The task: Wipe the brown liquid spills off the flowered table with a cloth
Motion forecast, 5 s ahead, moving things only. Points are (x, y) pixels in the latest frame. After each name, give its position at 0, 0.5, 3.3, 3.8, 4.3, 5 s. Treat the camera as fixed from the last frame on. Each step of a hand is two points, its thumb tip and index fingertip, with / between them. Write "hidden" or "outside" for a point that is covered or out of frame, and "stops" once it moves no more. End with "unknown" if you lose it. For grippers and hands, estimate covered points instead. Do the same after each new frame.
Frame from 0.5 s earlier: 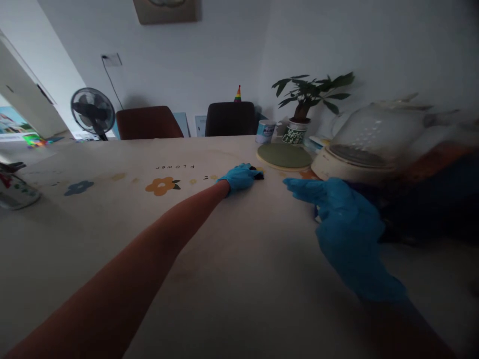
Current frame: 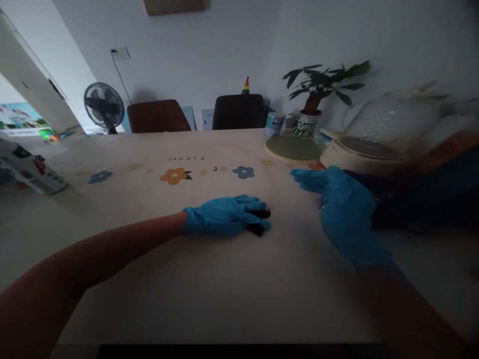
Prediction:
small black wiping cloth: (257, 222) (177, 263) (168, 187) (154, 249) (221, 247) (246, 162)
left hand: (249, 225)/(268, 225) (160, 262)/(191, 259) (165, 190)/(173, 182) (143, 253)/(167, 239) (217, 261)/(235, 244) (247, 167)/(248, 162)

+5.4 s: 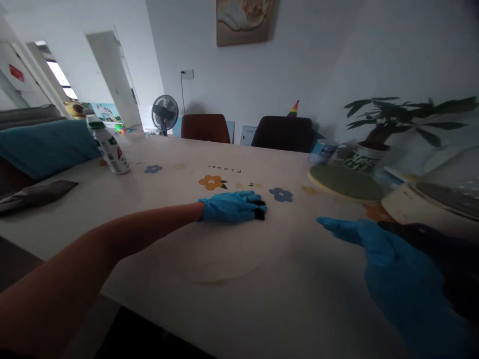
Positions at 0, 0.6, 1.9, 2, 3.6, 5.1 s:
small black wiping cloth: (259, 211) (202, 238) (272, 213) (265, 228) hidden (191, 241)
left hand: (257, 215)/(267, 210) (196, 244)/(214, 237) (271, 216)/(279, 211) (262, 233)/(274, 225) unknown
right hand: (360, 221)/(330, 224) (348, 222)/(321, 223) (359, 223)/(330, 226) (354, 222)/(323, 223) unknown

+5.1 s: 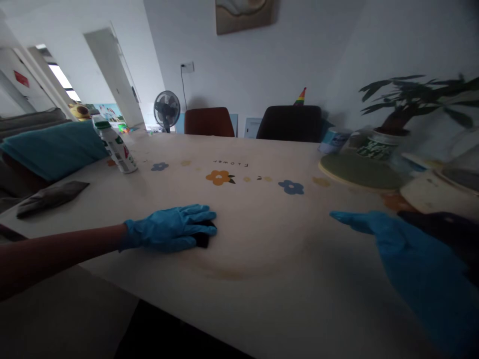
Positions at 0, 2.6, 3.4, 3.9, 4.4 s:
small black wiping cloth: (203, 236) (222, 226) (160, 212) (171, 173) (190, 161)

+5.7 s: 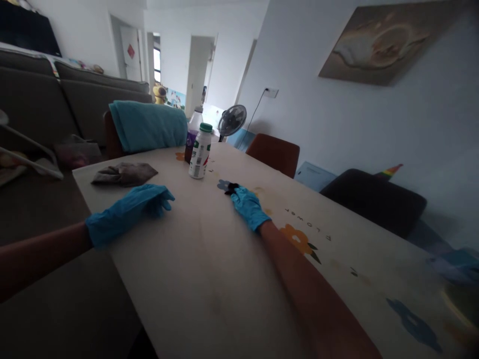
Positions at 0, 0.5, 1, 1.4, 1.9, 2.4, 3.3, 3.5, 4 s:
small black wiping cloth: (231, 189) (291, 195) (255, 201) (246, 267) (234, 262) (228, 189) (197, 252) (224, 306) outside
right hand: (232, 194)/(229, 186) (282, 192)/(287, 191) (250, 213)/(248, 203) (252, 295)/(241, 261) (247, 288)/(230, 264) (226, 193)/(227, 185) (208, 261)/(189, 246) (242, 320)/(215, 315) outside

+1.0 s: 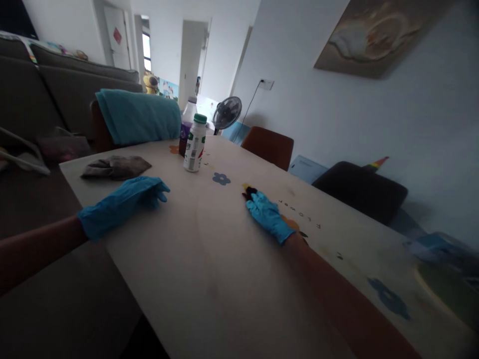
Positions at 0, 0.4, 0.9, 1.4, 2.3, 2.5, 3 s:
small black wiping cloth: (250, 193) (241, 256) (230, 251) (224, 182) (194, 242) (221, 291) (294, 350)
right hand: (245, 205)/(243, 195) (247, 281)/(236, 250) (242, 274)/(226, 254) (222, 185)/(223, 178) (205, 251)/(185, 237) (237, 303)/(212, 299) outside

